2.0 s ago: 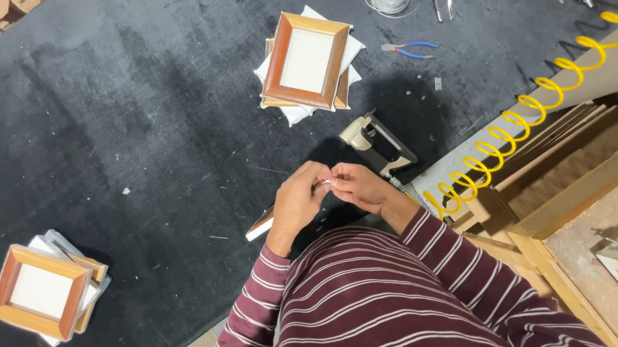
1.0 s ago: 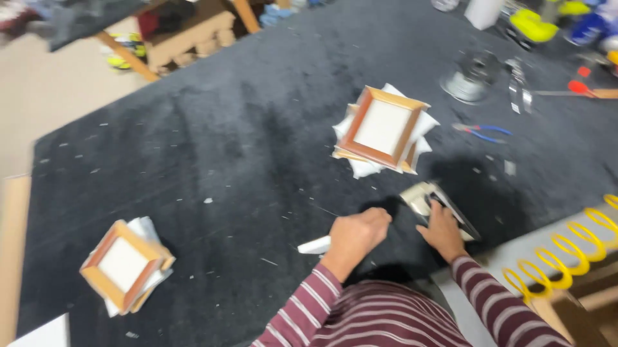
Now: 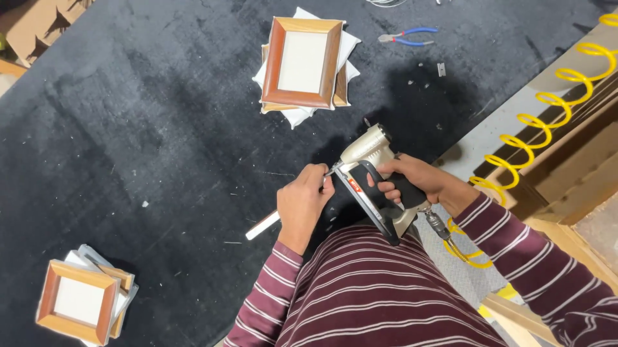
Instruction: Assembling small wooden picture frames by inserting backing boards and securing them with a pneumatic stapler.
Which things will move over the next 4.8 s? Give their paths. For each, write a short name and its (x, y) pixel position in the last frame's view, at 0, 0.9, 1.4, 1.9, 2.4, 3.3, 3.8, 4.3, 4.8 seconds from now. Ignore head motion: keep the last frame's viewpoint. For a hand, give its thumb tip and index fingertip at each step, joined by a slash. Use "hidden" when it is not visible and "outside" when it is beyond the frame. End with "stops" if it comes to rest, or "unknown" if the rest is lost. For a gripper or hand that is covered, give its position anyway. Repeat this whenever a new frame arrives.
pneumatic stapler: (379, 181) (378, 184) (378, 188) (378, 168) (376, 127) (370, 132) (370, 132) (373, 126) (383, 175)
white canvas on wooden frame: (287, 207) (286, 206) (285, 210) (281, 209) (299, 204) (290, 226) stops
left hand: (326, 177)/(325, 172) (332, 178)/(328, 176) (339, 185)/(327, 169) (320, 190)/(308, 182) (274, 228)/(269, 212) (333, 187)/(338, 179) (335, 190)/(333, 188) stops
right hand: (374, 169)/(377, 181) (376, 173)/(374, 184) (377, 174)/(377, 185) (373, 158)/(379, 169) (361, 143)/(372, 118) (337, 183)/(337, 184) (334, 189)/(334, 188) (360, 154)/(370, 124) (383, 163)/(395, 174)

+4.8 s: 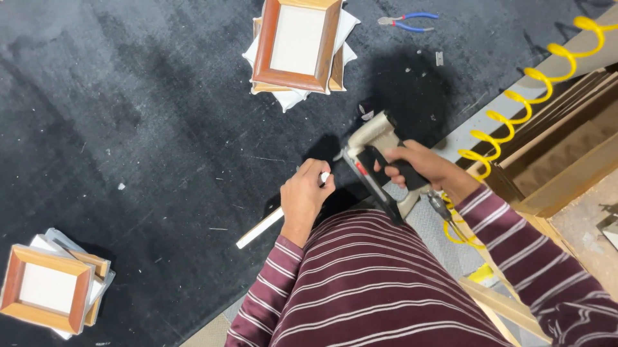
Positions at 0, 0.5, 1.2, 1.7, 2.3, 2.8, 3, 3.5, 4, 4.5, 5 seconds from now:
pneumatic stapler: (384, 166) (382, 180) (381, 175) (394, 103) (399, 100) stops
white canvas on wooden frame: (282, 212) (284, 212) (282, 210) (280, 193) (224, 260) (164, 287) (126, 304) (63, 298) (57, 289) (52, 293) (51, 293)
left hand: (331, 178)/(326, 174) (333, 178)/(327, 174) (325, 184)/(316, 175) (261, 221)/(257, 201) (195, 342)/(201, 299) outside/(140, 342) outside (87, 329)/(84, 317) (72, 314)/(81, 306) (69, 314)/(92, 307) (141, 295)/(166, 293)
right hand: (381, 153)/(392, 165) (379, 165)/(384, 179) (378, 160)/(382, 174) (379, 118)/(390, 93) (308, 186)/(297, 178) (173, 282)/(167, 262) (128, 278)/(116, 262) (24, 278)/(15, 267) (22, 263)/(5, 249) (83, 255)/(75, 227) (291, 150)/(297, 137)

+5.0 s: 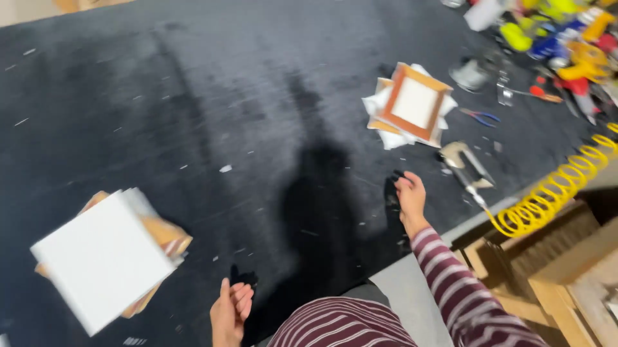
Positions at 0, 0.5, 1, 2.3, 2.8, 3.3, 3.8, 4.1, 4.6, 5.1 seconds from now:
pneumatic stapler: (465, 166) (465, 166) (465, 166) (465, 166) (465, 166) (465, 166) (465, 166) (468, 168) (485, 192) (500, 221)
white canvas on wooden frame: (414, 101) (420, 104) (437, 145) (430, 212) (424, 211) (419, 219) (423, 220) (444, 217) (432, 214) (432, 214)
left hand: (225, 279)/(244, 285) (335, 243)/(341, 244) (433, 188)/(431, 173) (468, 203)/(467, 200) (473, 194)/(472, 198) (478, 203)/(477, 198) (491, 201)/(486, 203) (489, 205)/(485, 206) (471, 199)/(470, 199) (467, 202)/(467, 200)
right hand: (399, 182)/(404, 173) (422, 144)/(425, 130) (481, 151)/(473, 142) (470, 197)/(468, 190) (464, 197)/(465, 191) (450, 204)/(446, 197) (443, 206)/(442, 199) (457, 184)/(473, 167) (498, 179)/(493, 191) (508, 201)/(510, 216)

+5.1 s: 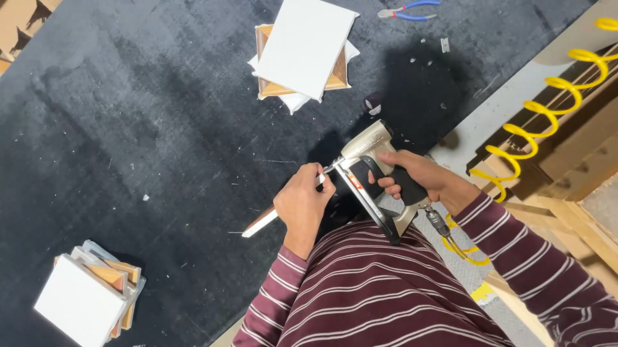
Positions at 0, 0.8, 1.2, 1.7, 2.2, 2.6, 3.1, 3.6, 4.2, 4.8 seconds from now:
pneumatic stapler: (379, 179) (377, 180) (388, 114) (374, 121) (374, 121) (374, 121) (374, 121) (374, 121) (371, 117) (369, 170)
white canvas on wooden frame: (284, 205) (282, 205) (286, 183) (277, 200) (278, 210) (281, 220) (284, 223) (285, 222) (281, 217) (285, 216)
left hand: (324, 175)/(319, 175) (326, 186)/(308, 168) (269, 208)/(263, 193) (263, 235)/(259, 218) (310, 175)/(308, 156) (315, 191)/(314, 176) (324, 191)/(317, 176) (327, 183)/(325, 180) (320, 175)/(316, 178) (323, 178)/(318, 174)
right hand: (375, 154)/(383, 171) (370, 151)/(377, 173) (369, 129)/(382, 104) (321, 157)/(318, 149) (305, 161)/(302, 155) (319, 176)/(315, 163) (325, 180)/(324, 173) (328, 181)/(326, 175) (364, 137)/(369, 113) (362, 157)/(368, 176)

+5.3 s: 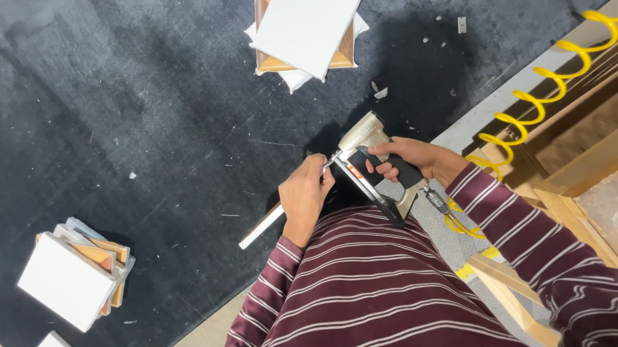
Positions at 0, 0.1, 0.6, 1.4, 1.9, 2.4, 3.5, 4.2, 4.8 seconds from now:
pneumatic stapler: (377, 167) (377, 168) (376, 171) (388, 122) (389, 93) (391, 98) (391, 98) (392, 114) (395, 163)
white canvas on wooden frame: (283, 206) (282, 206) (283, 206) (279, 205) (293, 177) (295, 181) (288, 196) (293, 195) (296, 194)
left hand: (325, 168)/(323, 165) (325, 168)/(322, 163) (325, 169)/(323, 163) (318, 174)/(308, 166) (281, 204)/(275, 187) (295, 192)/(295, 172) (335, 164)/(332, 162) stops
right hand: (367, 150)/(372, 171) (366, 151)/(371, 171) (367, 152)/(369, 174) (376, 132)/(381, 134) (370, 114)/(382, 85) (324, 154)/(322, 150) (328, 160)/(326, 152) (376, 107)/(387, 117) (393, 137)/(402, 162)

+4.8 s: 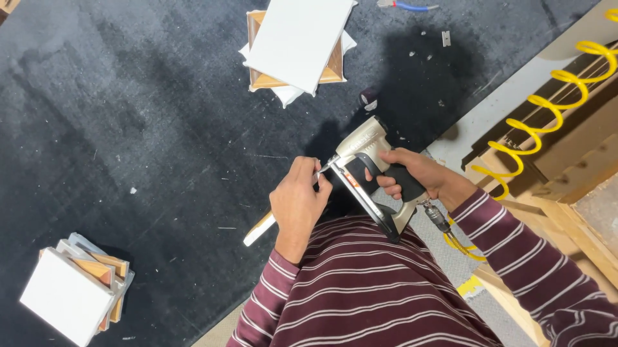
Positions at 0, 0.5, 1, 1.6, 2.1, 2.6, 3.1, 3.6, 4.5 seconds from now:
pneumatic stapler: (377, 176) (375, 176) (374, 177) (375, 114) (364, 116) stops
white canvas on wooden frame: (282, 208) (282, 209) (282, 208) (305, 184) (280, 205) (283, 203) (276, 212) stops
left hand: (321, 177)/(318, 175) (321, 177)/(319, 174) (324, 183)/(315, 164) (282, 212)/(275, 193) (261, 231)/(258, 215) (282, 216)/(287, 197) (318, 185)/(319, 175) (323, 182)/(318, 178) (323, 177)/(318, 178)
right hand: (375, 151)/(385, 175) (375, 152)/(384, 175) (373, 155)/(372, 180) (361, 129)/(373, 104) (330, 150)/(332, 157) (318, 174)/(324, 182) (323, 176)/(321, 176) (320, 176)/(320, 178) (354, 133)/(363, 111)

